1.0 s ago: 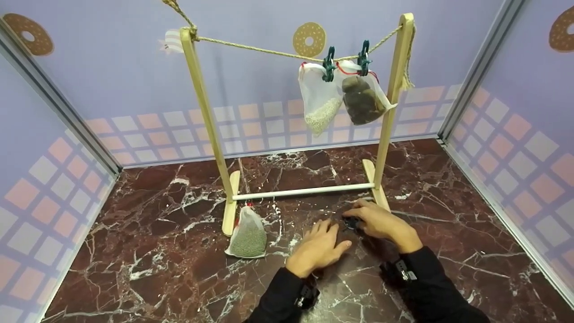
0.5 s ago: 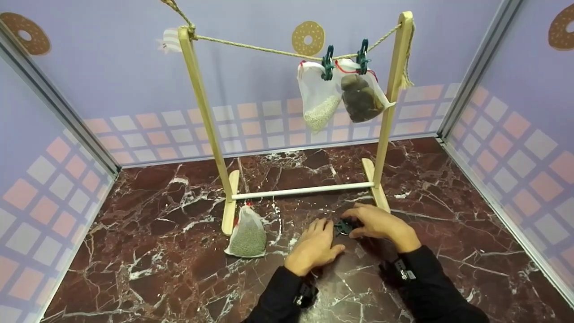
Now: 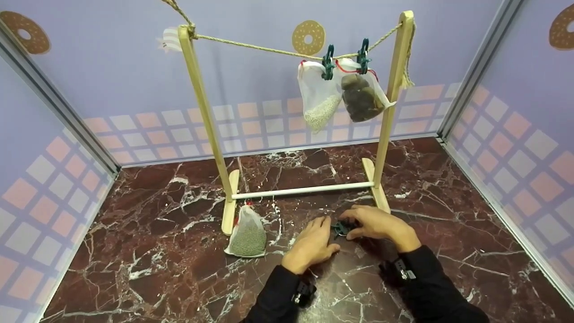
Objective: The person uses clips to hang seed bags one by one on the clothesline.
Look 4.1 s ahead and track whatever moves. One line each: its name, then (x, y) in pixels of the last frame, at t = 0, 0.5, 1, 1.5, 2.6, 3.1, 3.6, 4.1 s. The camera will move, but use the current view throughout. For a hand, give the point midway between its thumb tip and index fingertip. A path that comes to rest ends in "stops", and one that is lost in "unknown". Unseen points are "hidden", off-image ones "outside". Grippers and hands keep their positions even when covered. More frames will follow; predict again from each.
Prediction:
dark green clip: (341, 228) (336, 224) (337, 222) (335, 221) (333, 218) (332, 217) (330, 215) (323, 211)
left hand: (330, 226) (329, 218) (327, 217) (327, 218) (325, 214) (322, 212) (319, 210) (312, 206)
right hand: (340, 225) (337, 220) (336, 219) (335, 218) (333, 215) stops

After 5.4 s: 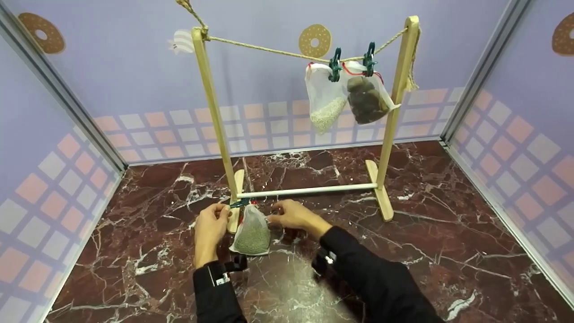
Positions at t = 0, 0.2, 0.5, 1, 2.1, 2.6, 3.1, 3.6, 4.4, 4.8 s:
dark green clip: (240, 204) (240, 204) (239, 204) (240, 204) (241, 204) (239, 200) (236, 195) (235, 185) (241, 136) (241, 102)
mesh bag of green seeds: (252, 234) (252, 234) (251, 234) (252, 234) (258, 227) (261, 228) (265, 221) (273, 204) (278, 161) (276, 131)
left hand: (226, 204) (225, 205) (225, 205) (226, 204) (228, 205) (226, 200) (222, 196) (221, 186) (226, 135) (225, 100)
right hand: (266, 209) (260, 213) (258, 220) (263, 223) (266, 213) (268, 213) (269, 206) (273, 193) (275, 145) (274, 111)

